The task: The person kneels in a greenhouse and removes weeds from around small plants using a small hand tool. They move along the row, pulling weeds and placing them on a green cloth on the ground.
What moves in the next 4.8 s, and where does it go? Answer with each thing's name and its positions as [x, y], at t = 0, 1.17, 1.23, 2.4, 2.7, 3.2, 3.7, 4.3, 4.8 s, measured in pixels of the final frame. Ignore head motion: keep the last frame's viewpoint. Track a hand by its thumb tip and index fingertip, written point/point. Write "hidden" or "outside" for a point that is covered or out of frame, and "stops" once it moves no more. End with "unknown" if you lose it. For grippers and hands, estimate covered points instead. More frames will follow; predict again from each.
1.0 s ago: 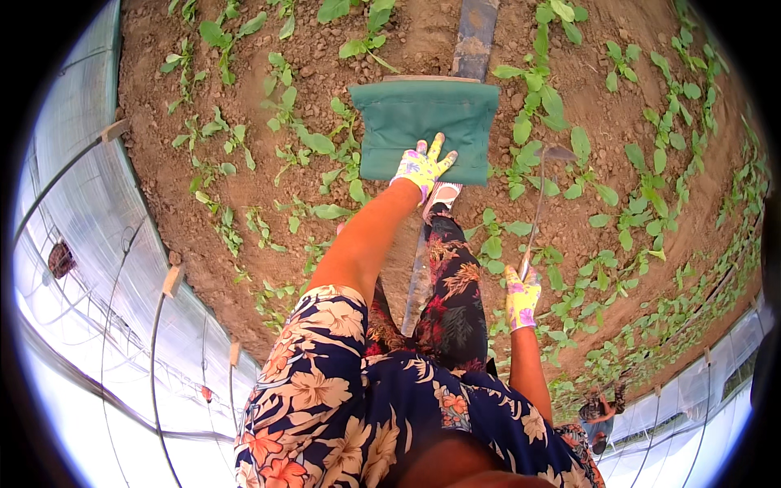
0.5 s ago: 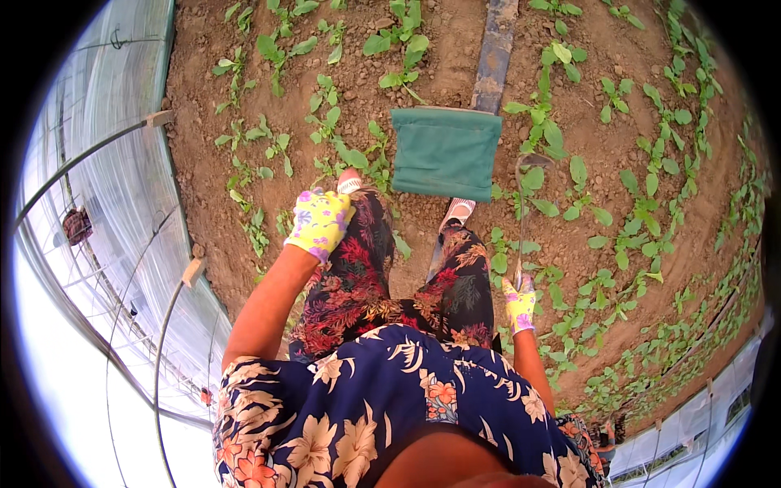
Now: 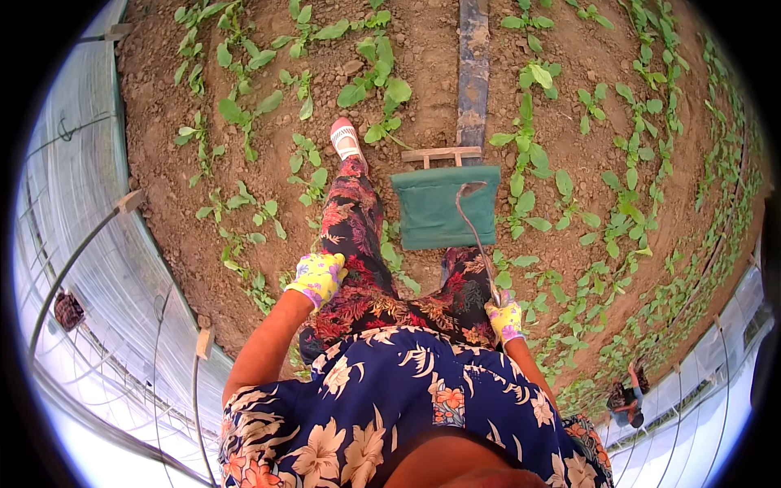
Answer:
small metal hand hoe: [477, 239] outside outside [523, 1] [532, 58] [538, 66] [546, 41] [546, 57] [581, 27]
left hand: [344, 274]/[333, 269] [310, 72]/[307, 78] [336, 48]/[332, 54] [366, 41]/[360, 31] [344, 84]/[331, 76] [353, 84]/[344, 84] [358, 82]/[349, 81] [361, 80]/[351, 80] [364, 74]/[353, 74]
right hand: [486, 304]/[497, 298] outside outside [528, 36]/[536, 36] [536, 83]/[541, 87] [539, 95]/[544, 97] [548, 66]/[552, 69] [552, 85]/[555, 88] [579, 47]/[581, 52]

